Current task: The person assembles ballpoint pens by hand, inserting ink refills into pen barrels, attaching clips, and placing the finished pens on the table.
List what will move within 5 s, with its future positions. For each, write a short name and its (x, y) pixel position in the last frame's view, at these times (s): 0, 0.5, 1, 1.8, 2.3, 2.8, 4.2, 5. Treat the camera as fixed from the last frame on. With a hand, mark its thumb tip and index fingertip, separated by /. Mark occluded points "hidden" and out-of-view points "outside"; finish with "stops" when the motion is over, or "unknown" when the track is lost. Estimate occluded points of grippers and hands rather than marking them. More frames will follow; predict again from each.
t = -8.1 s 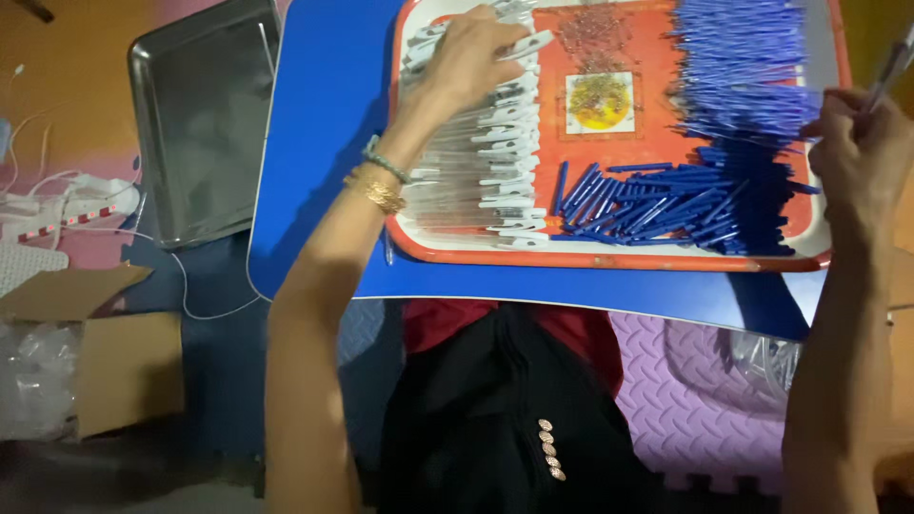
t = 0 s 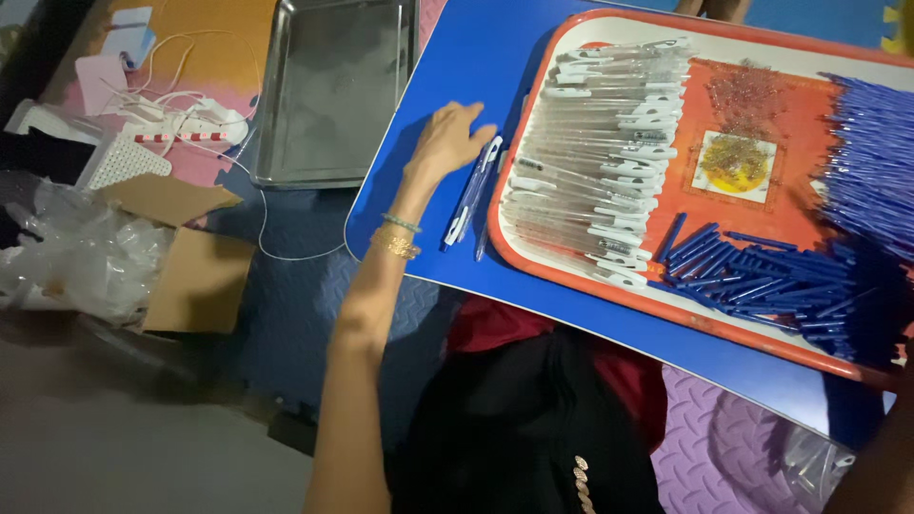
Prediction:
clear pen with white clip and blue button: hidden hidden hidden (798, 182) (859, 287) (828, 290) (857, 199) (844, 235)
clear pen with white clip: (466, 204) (453, 213) (444, 139) (659, 242) (645, 232) (647, 246) (645, 299) (644, 253)
left hand: (494, 126)/(482, 104) (477, 176)/(478, 156) (458, 121)/(451, 117) (610, 263)/(628, 231) (645, 245)/(664, 225) (657, 267)/(676, 224) (653, 314)/(702, 258) (635, 267)/(683, 240)

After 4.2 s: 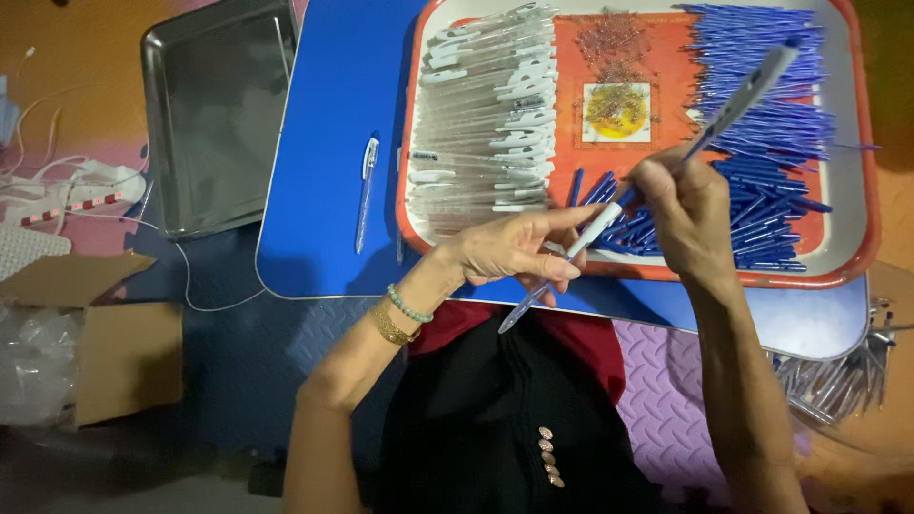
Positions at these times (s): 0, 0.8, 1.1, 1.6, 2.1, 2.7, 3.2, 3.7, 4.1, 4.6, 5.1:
clear pen with white clip and blue button: (721, 121) (722, 157) (681, 135) (746, 135) (759, 87) (809, 105) (832, 107) (833, 105) (811, 146) (776, 212) (641, 207)
clear pen with white clip: (564, 263) (555, 218) (546, 190) (530, 140) (625, 122) (602, 76) (492, 82) hidden hidden hidden hidden
clear pen with white clip: (366, 194) (366, 194) (366, 194) (366, 194) (366, 194) (366, 194) (366, 194) (366, 194) (366, 194) (362, 176) (484, 236)
dark blue pen plunger: (628, 196) (643, 190) hidden hidden hidden hidden (777, 106) stops
blue ink refill: hidden hidden hidden (618, 173) (662, 136) hidden hidden hidden hidden hidden hidden
left hand: (573, 275)/(607, 209) (550, 233)/(588, 196) (600, 198)/(587, 194) (507, 113)/(547, 126) (601, 113)/(606, 123) (612, 98)/(615, 63) (511, 103)/(514, 82) (515, 53)/(517, 30) (369, 146)/(348, 123) (379, 172)/(383, 135) (491, 224)/(504, 190)
right hand: (644, 163)/(630, 184) (661, 188)/(645, 193) (629, 172)/(597, 184) (670, 187)/(655, 188) (691, 136)/(681, 140) (807, 110)/(823, 146) (833, 140)/(828, 147) (826, 129)/(833, 126) (859, 199)/(870, 184) (714, 169)/(699, 199) (537, 202)/(548, 196)

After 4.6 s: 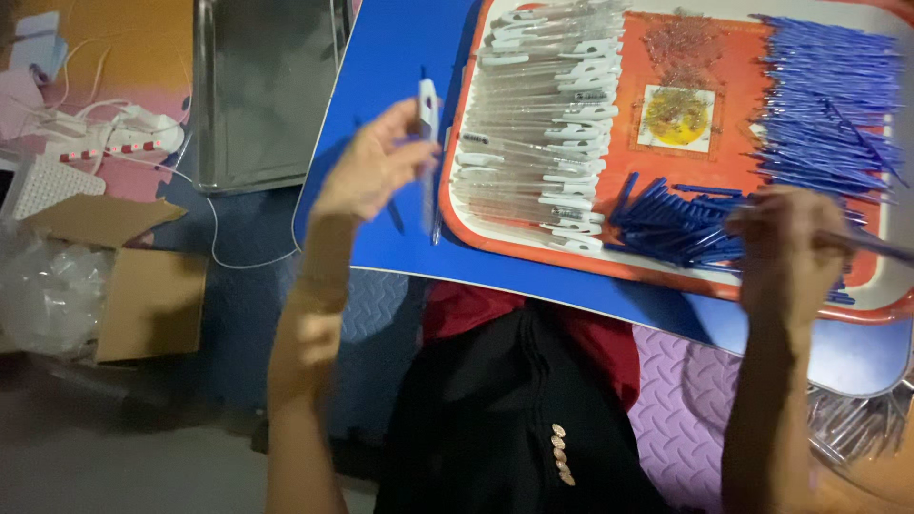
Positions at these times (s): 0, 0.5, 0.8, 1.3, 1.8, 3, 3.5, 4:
clear pen with white clip and blue button: (850, 240) (708, 217) (703, 221) (703, 220) (638, 301) (673, 296) (779, 182) (697, 199)
clear pen with white clip: (427, 150) (552, 225) (555, 218) (565, 222) (571, 224) (583, 232) (584, 253) (590, 265)
left hand: (436, 149)/(445, 112) (546, 215)/(563, 183) (551, 210)/(570, 182) (576, 231)/(590, 186) (575, 227)/(581, 189) (591, 239)/(601, 200) (588, 258)/(617, 207) (587, 273)/(625, 222)
right hand: (787, 187)/(765, 217) (597, 199)/(608, 194) (598, 203)/(610, 200) (593, 204)/(604, 202) (579, 225)/(583, 223) (594, 229)/(600, 223) (649, 187)/(630, 170) (641, 210)/(626, 212)

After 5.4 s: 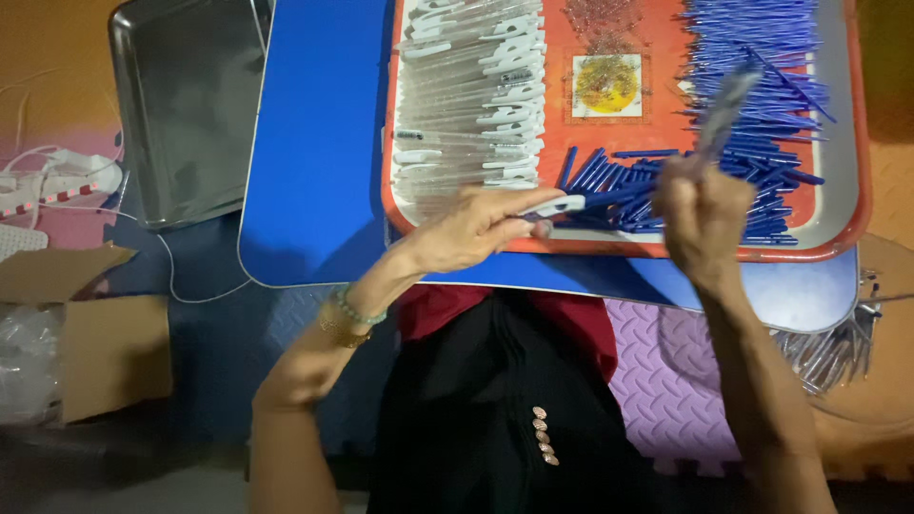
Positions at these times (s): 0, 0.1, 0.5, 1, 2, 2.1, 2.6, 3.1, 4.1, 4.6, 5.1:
clear pen with white clip and blue button: (721, 121) (765, 103) (833, 60) (814, 104) (821, 99) (836, 95) (822, 78) (804, 87) (839, 85) hidden hidden
clear pen with white clip: (526, 216) (522, 211) (530, 193) (567, 177) (563, 121) (566, 113) (628, 92) hidden hidden hidden hidden
clear pen with white clip: (387, 233) (387, 233) (387, 233) (387, 233) (387, 233) (387, 233) (387, 233) (387, 233) (387, 233) (387, 233) (318, 151)
dark blue pen plunger: (617, 194) (641, 182) hidden hidden hidden hidden hidden hidden hidden hidden hidden
blue ink refill: hidden hidden hidden hidden (684, 132) (708, 129) hidden hidden hidden hidden hidden
left hand: (532, 223)/(564, 189) (519, 218)/(560, 187) (535, 204)/(565, 167) (569, 187)/(596, 161) (555, 138)/(586, 115) (564, 139)/(582, 112) (636, 110)/(643, 104) (596, 45)/(610, 81) (460, 78)/(467, 48) (382, 216)/(374, 179) (347, 197)/(332, 153)
right hand: (684, 180)/(656, 201) (720, 164)/(691, 193) (815, 93)/(788, 134) (805, 137)/(779, 141) (738, 153)/(722, 155) (766, 149)/(755, 148) (776, 126)/(773, 139) (827, 109)/(824, 100) (841, 84)/(818, 109) (831, 113)/(781, 119) (836, 157)/(804, 171)

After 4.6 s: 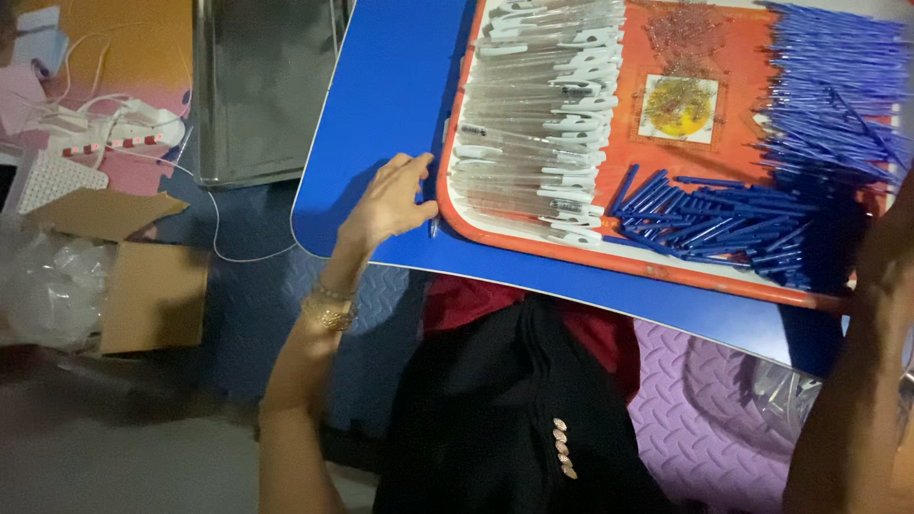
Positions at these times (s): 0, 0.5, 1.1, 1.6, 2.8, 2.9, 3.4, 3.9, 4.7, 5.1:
clear pen with white clip and blue button: hidden hidden (782, 244) (748, 244) (736, 249) (739, 253) (659, 318) (744, 177) outside outside
clear pen with white clip: (434, 217) (393, 131) (551, 191) (589, 221) (597, 229) (600, 230) (596, 242) (598, 250) (605, 273) (598, 258)
dark blue pen plunger: hidden hidden hidden hidden hidden hidden hidden hidden (745, 200) (861, 142)
left hand: (435, 204)/(432, 166) (409, 179)/(400, 135) (554, 220)/(567, 163) (597, 238)/(602, 201) (614, 246)/(622, 208) (618, 246)/(624, 208) (611, 247)/(619, 216) (616, 264)/(646, 203) (624, 283)/(673, 226) (622, 266)/(663, 211)
right hand: outside/(864, 165) outside/(880, 222) (683, 222)/(677, 217) (639, 220)/(657, 215) (642, 220)/(655, 222) (640, 220)/(654, 219) (611, 242)/(619, 248) (671, 199)/(662, 191) (828, 142)/(799, 162) (910, 117)/(876, 130)

